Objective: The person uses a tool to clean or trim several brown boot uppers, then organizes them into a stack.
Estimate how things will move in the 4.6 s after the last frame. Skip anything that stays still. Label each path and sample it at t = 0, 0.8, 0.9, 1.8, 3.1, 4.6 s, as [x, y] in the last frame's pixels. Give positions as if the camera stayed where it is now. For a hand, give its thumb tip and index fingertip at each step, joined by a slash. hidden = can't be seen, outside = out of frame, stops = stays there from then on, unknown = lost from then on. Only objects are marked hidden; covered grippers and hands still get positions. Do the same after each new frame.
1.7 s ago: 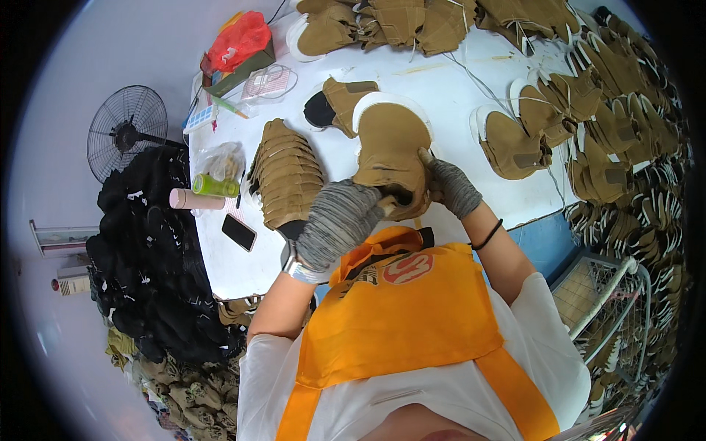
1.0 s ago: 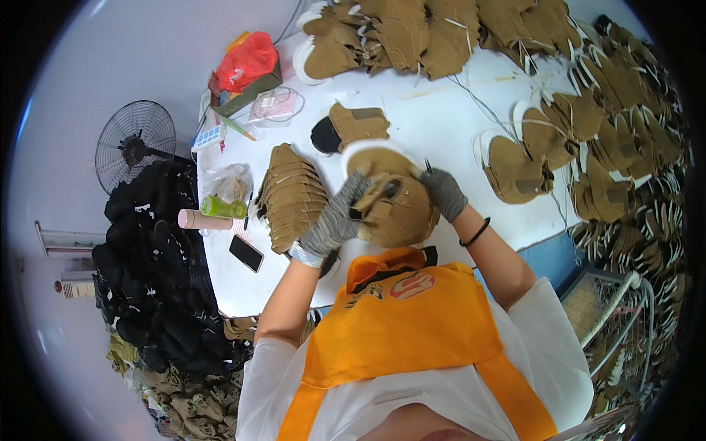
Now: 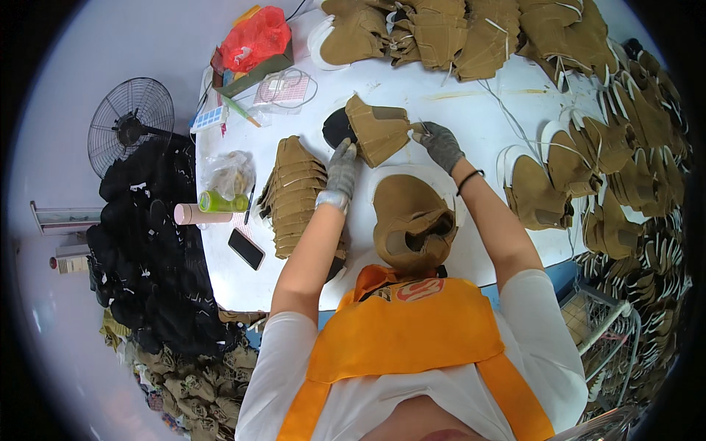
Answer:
brown boot upper with white toe edge and black lining: [372, 129] [426, 94] [454, 93] [360, 375] [364, 345] [350, 351]
small thread snips: [419, 128] [475, 113] [514, 116] [411, 272] hidden [406, 248]
left hand: [352, 146]/[351, 143] [350, 134]/[356, 144] [363, 127]/[359, 129] [403, 284]/[387, 246] [407, 268]/[392, 238] [373, 285]/[376, 237]
right hand: [416, 137]/[418, 130] [457, 108]/[465, 106] [492, 104]/[496, 104] [419, 244]/[408, 238] [410, 250]/[402, 239] [397, 269]/[417, 242]

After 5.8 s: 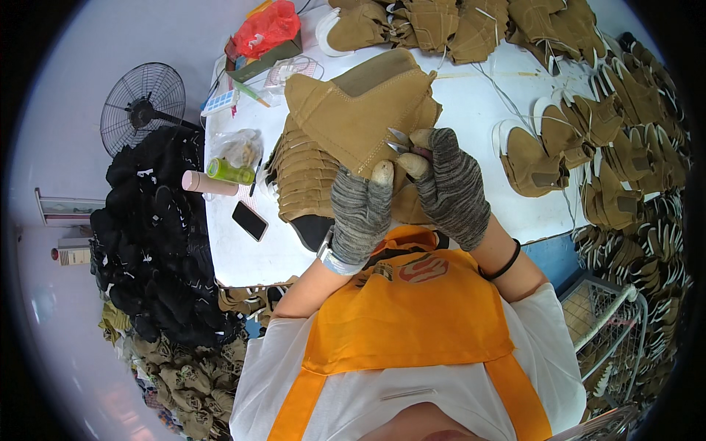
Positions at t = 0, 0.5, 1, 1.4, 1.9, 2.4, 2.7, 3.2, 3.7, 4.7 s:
brown boot upper with white toe edge and black lining: [355, 112] [371, 121] [367, 124] [366, 117] [341, 111] [351, 119] [348, 124] [358, 124] [357, 127] [361, 142]
small thread snips: [405, 144] [425, 131] [421, 147] [430, 149] [432, 136] [434, 123] [424, 117] [507, 113] [448, 125] [458, 153]
left hand: [387, 169]/[383, 144] [379, 170]/[371, 144] [403, 179]/[387, 146] [398, 172]/[379, 141] [321, 150]/[338, 122] [381, 179]/[366, 144] [380, 182]/[361, 149] [345, 171]/[350, 137] [368, 186]/[361, 147] [340, 189]/[371, 142]
right hand: [403, 161]/[416, 142] [413, 155]/[421, 128] [403, 146]/[407, 125] [405, 141]/[403, 122] [447, 107]/[449, 95] [399, 132]/[418, 104] [413, 127]/[422, 112] [483, 101]/[488, 88] [423, 129]/[425, 98] [410, 158]/[420, 123]

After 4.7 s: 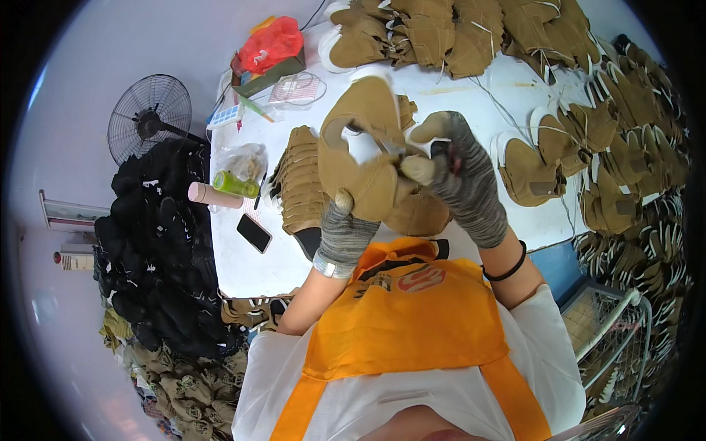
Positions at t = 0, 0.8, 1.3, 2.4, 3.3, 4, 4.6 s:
brown boot upper with white toe edge and black lining: [360, 154] [369, 111] [388, 149] [379, 145] [374, 162] [354, 154] [357, 145]
small thread snips: [450, 162] [445, 137] [441, 123] hidden [447, 121] [384, 198] [385, 199]
left hand: [340, 199]/[370, 155] [381, 179]/[394, 189] [363, 209]/[370, 213] [382, 219]/[358, 229] [375, 240]/[370, 221] [370, 223]/[364, 204] [376, 225]/[371, 207]
right hand: [405, 168]/[414, 135] [404, 179]/[389, 156] [417, 148]/[406, 148] [400, 166]/[407, 157] [417, 118]/[410, 116] [392, 208]/[380, 167] [398, 212]/[382, 193]

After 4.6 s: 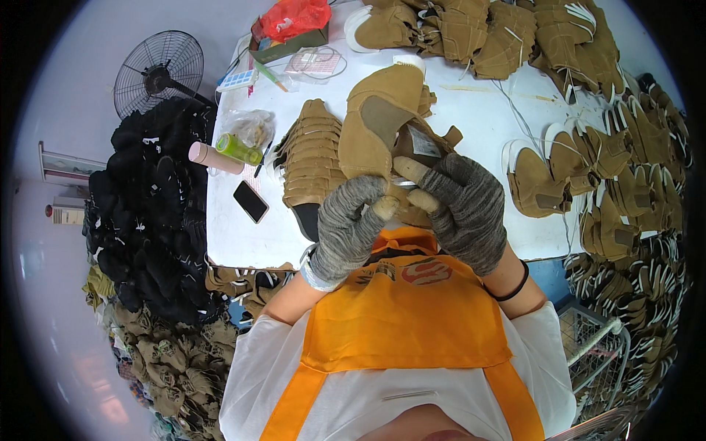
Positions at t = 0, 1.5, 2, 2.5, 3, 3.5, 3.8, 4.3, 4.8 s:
brown boot upper with white toe edge and black lining: [384, 123] [406, 125] [434, 117] [409, 125] [411, 110] [415, 113] [398, 114] [394, 143] [402, 139]
small thread snips: [406, 183] hidden hidden [472, 151] [433, 136] [429, 160] [408, 149] [423, 104] [388, 157]
left hand: [390, 209]/[388, 189] [305, 161]/[324, 131] [368, 162]/[338, 129] [385, 167]/[374, 141] [408, 160]/[394, 139] [390, 165]/[386, 143] [388, 160]/[387, 137] [362, 142]/[364, 120] [360, 168]/[351, 136]
right hand: [417, 199]/[404, 177] [453, 130]/[445, 128] [478, 122]/[465, 121] [447, 133]/[453, 118] [413, 134]/[413, 116] [425, 151]/[417, 133] [411, 160]/[410, 134] [396, 121]/[392, 116] [394, 173]/[383, 128]

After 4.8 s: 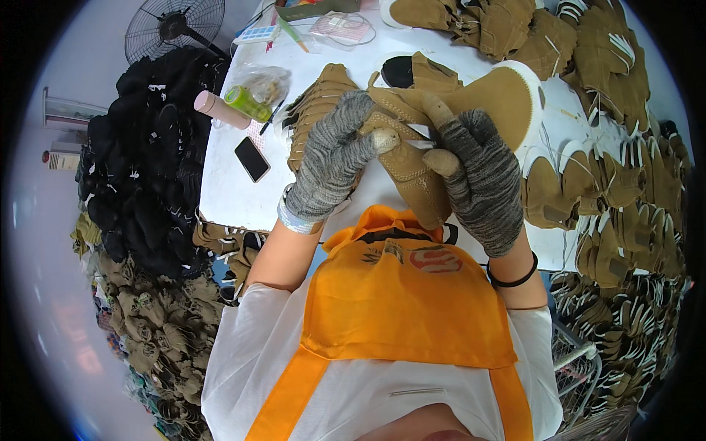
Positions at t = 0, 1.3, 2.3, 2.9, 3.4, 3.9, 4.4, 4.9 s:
brown boot upper with white toe edge and black lining: [441, 121] [455, 130] [408, 78] [413, 91] [401, 85] [419, 103] [418, 105] [423, 100]
small thread snips: [425, 137] [419, 149] [438, 172] [432, 173] [472, 172] [435, 155] [439, 155] [458, 153]
left hand: [390, 143]/[384, 107] [396, 168]/[390, 128] [381, 149]/[361, 117] [387, 150]/[369, 125] [361, 133]/[347, 117] [378, 147]/[361, 118] [383, 148]/[370, 126] [379, 140]/[367, 117]
right hand: [428, 155]/[426, 105] [428, 173]/[427, 151] [440, 161]/[444, 148] [447, 168]/[442, 150] [440, 169]/[451, 137] [437, 178]/[441, 137] [448, 167]/[446, 143] [461, 168]/[460, 138]

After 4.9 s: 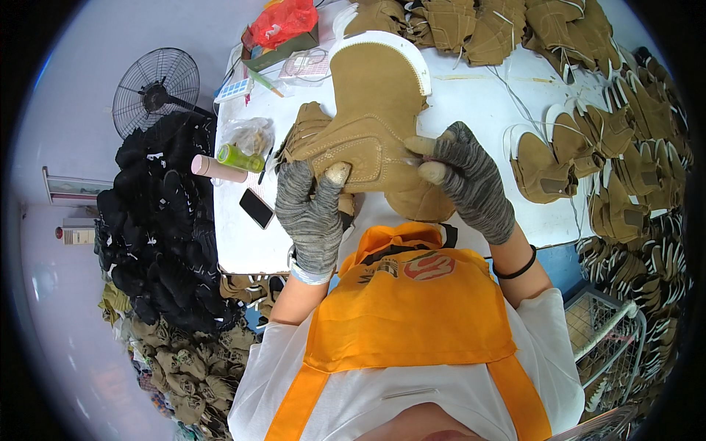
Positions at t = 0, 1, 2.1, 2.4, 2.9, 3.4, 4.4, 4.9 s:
brown boot upper with white toe edge and black lining: [370, 121] [368, 114] [378, 126] [379, 127] [374, 127] [375, 127] [386, 146] [360, 126]
small thread snips: [415, 160] [419, 179] [404, 164] [406, 166] [403, 164] [413, 159] [455, 112] [440, 118]
left hand: [341, 169]/[326, 152] [353, 174]/[331, 151] [342, 171]/[327, 151] [346, 172]/[332, 153] [338, 170]/[327, 152] [338, 170]/[329, 152] [315, 154]/[352, 140] [325, 161]/[345, 143]
right hand: [422, 172]/[414, 145] [415, 176]/[408, 145] [414, 179]/[407, 145] [417, 178]/[407, 151] [417, 176]/[406, 150] [423, 171]/[413, 152] [432, 120]/[425, 124] [396, 172]/[377, 143]

